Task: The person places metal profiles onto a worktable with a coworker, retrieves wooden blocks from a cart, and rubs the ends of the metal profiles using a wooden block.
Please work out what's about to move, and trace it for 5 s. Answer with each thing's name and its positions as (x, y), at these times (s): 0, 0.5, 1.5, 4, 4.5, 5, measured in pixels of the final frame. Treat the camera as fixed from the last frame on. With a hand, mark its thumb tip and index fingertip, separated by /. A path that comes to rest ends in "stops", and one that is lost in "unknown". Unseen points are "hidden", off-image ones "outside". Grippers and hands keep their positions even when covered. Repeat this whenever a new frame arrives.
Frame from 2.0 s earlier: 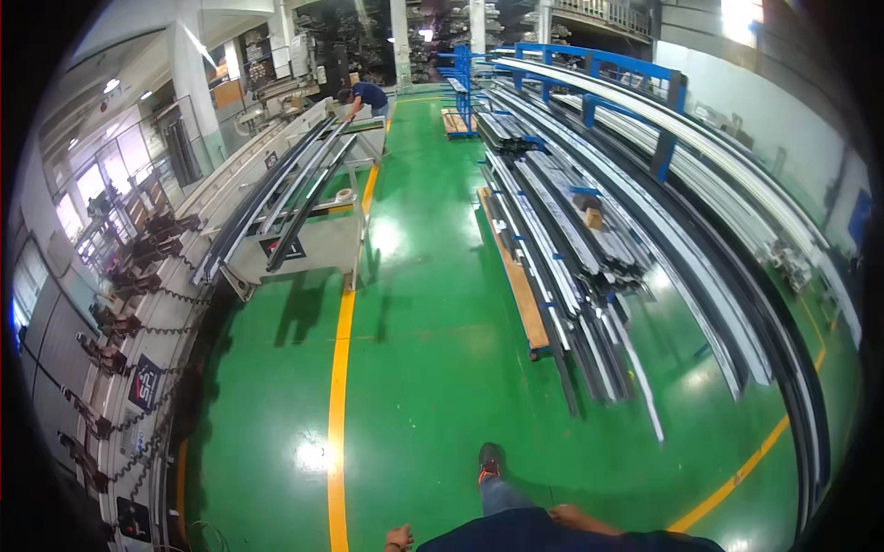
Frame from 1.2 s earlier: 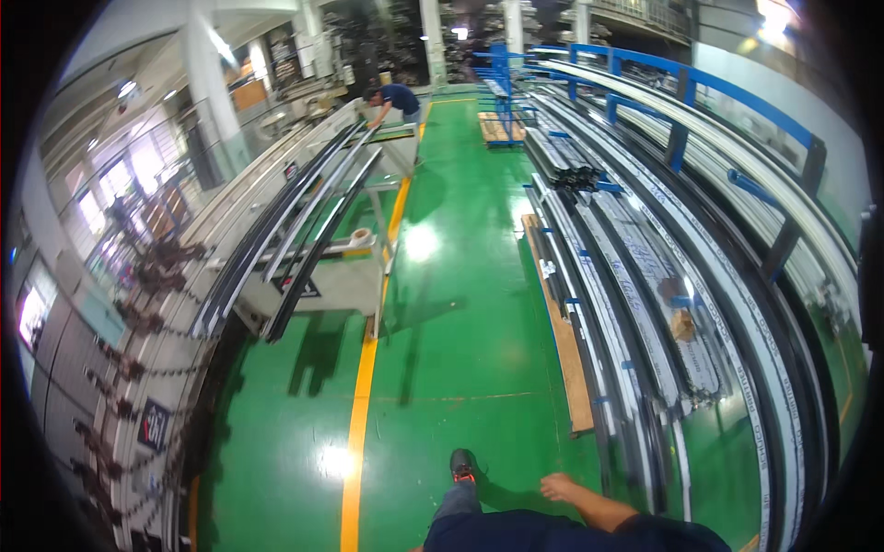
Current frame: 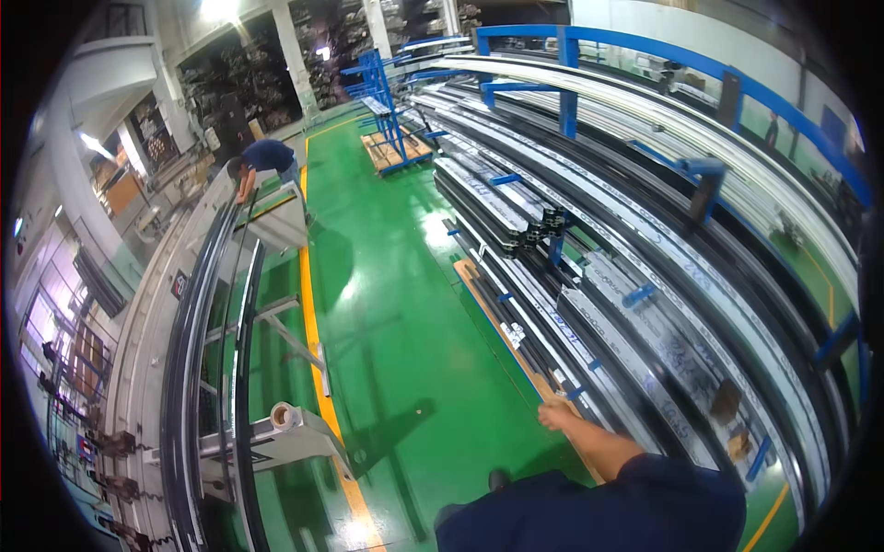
wide black metal profile: (666, 280) (666, 280) (579, 224) (220, 135) (234, 168) (220, 221)
left hand: (428, 517)/(427, 521) (404, 474)/(408, 483) (374, 383)/(375, 381) unknown
right hand: (537, 409)/(537, 413) (562, 315)/(563, 311) (670, 277)/(665, 267) (187, 166)/(178, 145) (255, 158)/(245, 168) (237, 202)/(233, 208)

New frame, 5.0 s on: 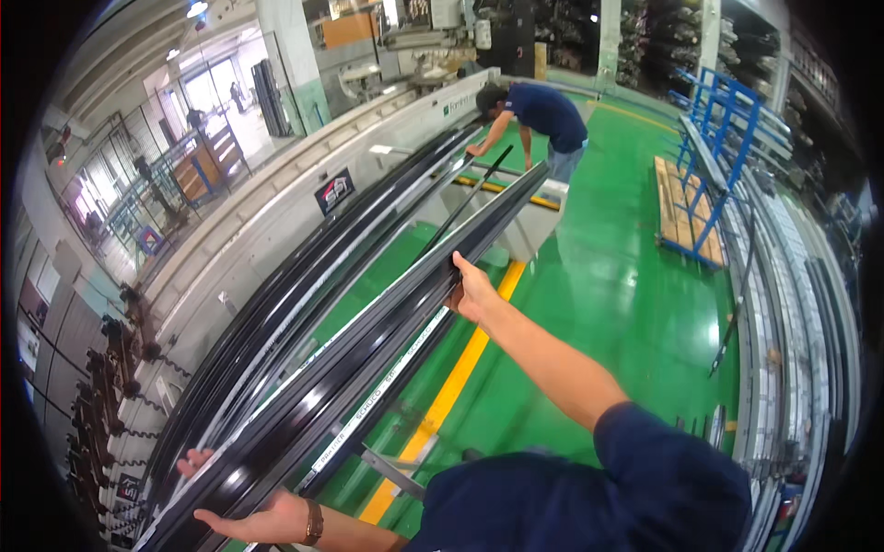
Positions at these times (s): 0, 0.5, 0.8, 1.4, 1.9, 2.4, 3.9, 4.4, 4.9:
wide black metal profile: (356, 359) (401, 304) (387, 334) (348, 397) (339, 410) (359, 407) (397, 306) (401, 307) (392, 322)
thin black metal strip: (414, 258) (414, 258) (414, 258) (414, 258) (414, 258) (414, 258) hidden (397, 234) (391, 254)
left hand: (193, 514)/(180, 469) (262, 423)/(272, 405) (302, 417)/(313, 398) (328, 411)/(337, 402) (336, 405)/(344, 393) (343, 404)/(359, 399) (376, 327)/(365, 328) (368, 352)/(358, 357) (362, 371)/(349, 366)
right hand: (452, 257)/(433, 263) (441, 253)/(433, 265) (439, 266)/(435, 277) (485, 273)/(487, 282) (461, 277)/(467, 283) (460, 285)/(467, 288) (464, 269)/(468, 277) (450, 250)/(454, 254) (436, 260)/(444, 267)

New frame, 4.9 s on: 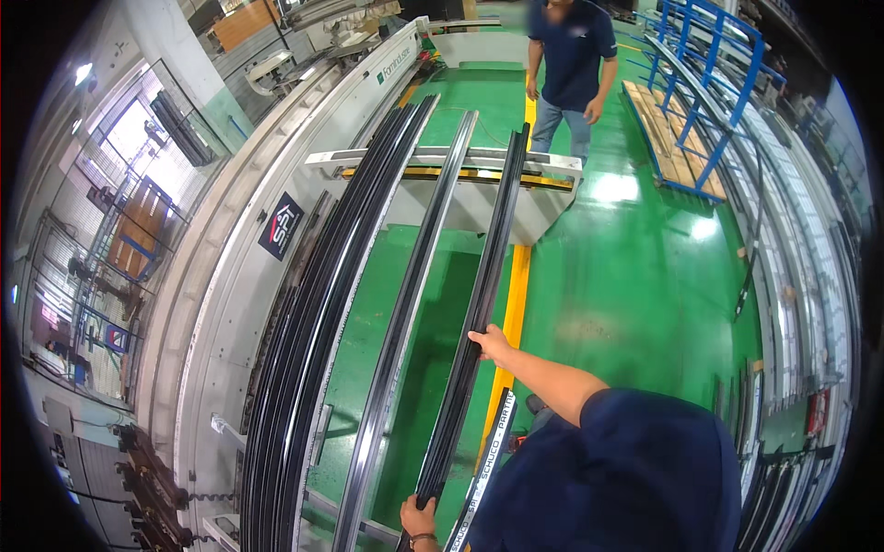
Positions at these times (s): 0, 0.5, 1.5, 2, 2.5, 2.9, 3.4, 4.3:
wide black metal profile: (445, 435) (445, 440) (446, 441) (457, 407) (476, 320) (494, 257) (512, 183) (515, 167)
left hand: (434, 499)/(415, 495) (441, 497)/(422, 494) (443, 495)/(427, 494) (446, 469)/(430, 465) (482, 331)/(466, 323) (508, 238)/(495, 227) (518, 199)/(507, 190) (516, 199)/(502, 193)
right hand: (469, 332)/(478, 331) (472, 330)/(480, 330) (485, 339)/(495, 351) (554, 324)/(560, 333) (594, 244)/(595, 252) (561, 197)/(564, 206) (524, 149)/(530, 156) (519, 139)/(525, 146)

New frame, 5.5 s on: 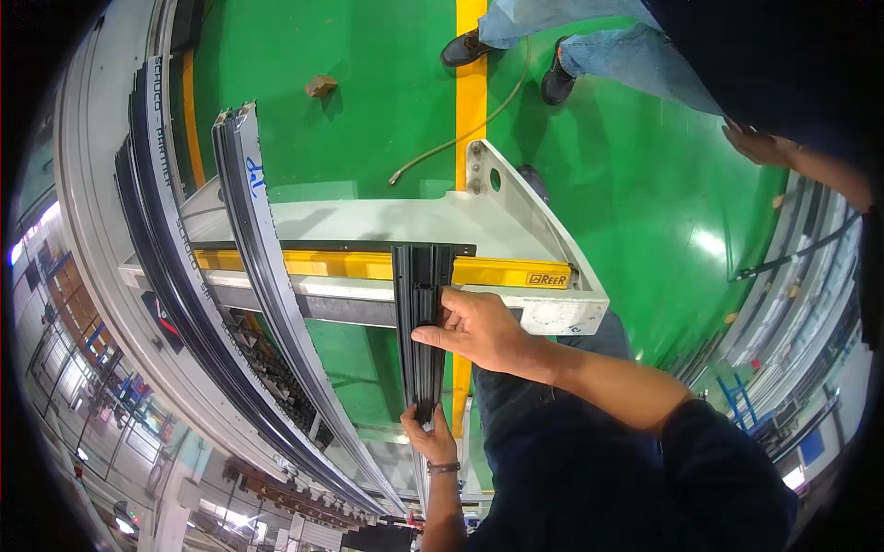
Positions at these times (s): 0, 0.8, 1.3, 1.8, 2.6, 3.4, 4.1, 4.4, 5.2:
wide black metal profile: (424, 386) (424, 380) (422, 379) (423, 375) (420, 376) (417, 403) (418, 400) (416, 394) (420, 340)
left hand: (436, 408)/(417, 407) (431, 404)/(411, 403) (435, 399)/(410, 399) (437, 397)/(415, 397) (442, 394)/(418, 386) (440, 432)/(423, 427) (436, 432)/(418, 429) (436, 402)/(406, 394) (439, 351)/(410, 322)
right hand: (420, 337)/(435, 320) (410, 328)/(444, 314) (419, 308)/(444, 298) (425, 295)/(453, 297) (424, 286)/(446, 273) (427, 265)/(460, 261) (426, 275)/(461, 265) (421, 277)/(457, 266) (419, 293)/(446, 288)

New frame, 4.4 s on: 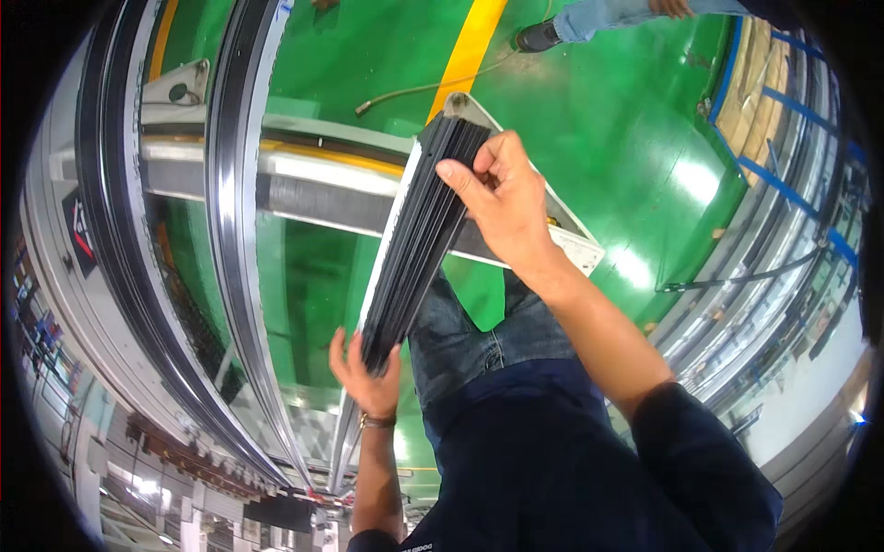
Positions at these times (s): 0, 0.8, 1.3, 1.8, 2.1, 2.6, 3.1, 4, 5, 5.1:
wide black metal profile: (385, 328) (416, 252) (417, 251) (415, 248) (416, 251) (417, 251) (414, 258) (416, 257) (437, 260) (435, 263)
left hand: (390, 349)/(359, 334) (417, 280)/(399, 233) (419, 280)/(400, 233) (420, 281)/(400, 235) (420, 281)/(401, 235) (419, 281)/(399, 234) (418, 277)/(350, 244) (416, 282)/(372, 259) (438, 227)/(387, 170) (442, 217)/(395, 171)
right hand: (442, 171)/(481, 171) (439, 186)/(470, 189) (440, 188)/(470, 187) (440, 191)/(466, 183) (440, 192)/(466, 184) (443, 188)/(468, 182) (448, 191)/(479, 189) (460, 182)/(455, 164) (443, 186)/(453, 189) (445, 181)/(453, 189)

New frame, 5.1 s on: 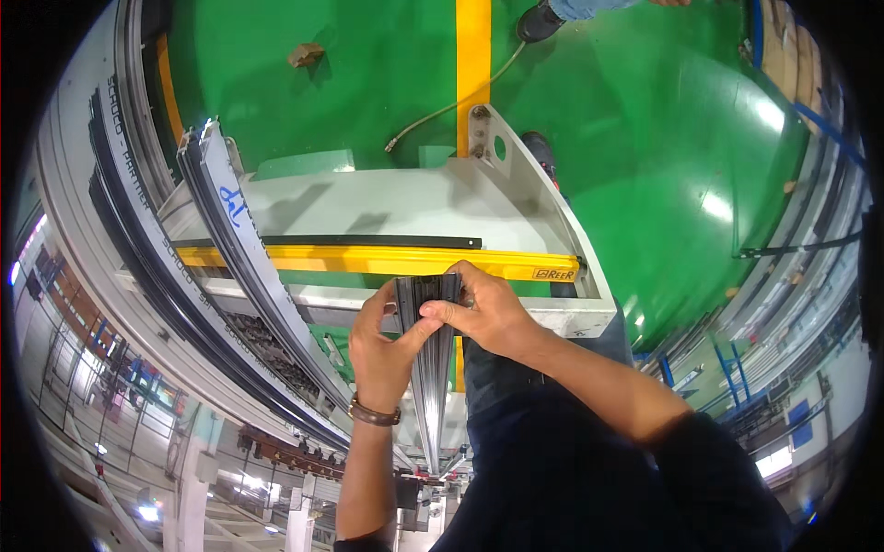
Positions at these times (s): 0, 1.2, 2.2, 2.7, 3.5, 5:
wide black metal profile: (432, 370) (413, 410) (427, 408) (429, 416) (431, 423) (430, 429)
left hand: (438, 323)/(395, 285) (410, 347)/(403, 337) (401, 329)/(417, 324) (399, 343)/(418, 333) (416, 386)/(428, 382) (414, 382)/(428, 381)
right hand: (424, 311)/(447, 290) (435, 283)/(459, 270) (393, 311)/(399, 294) (387, 312)/(395, 296) (404, 374)/(421, 354) (399, 353)/(396, 340)

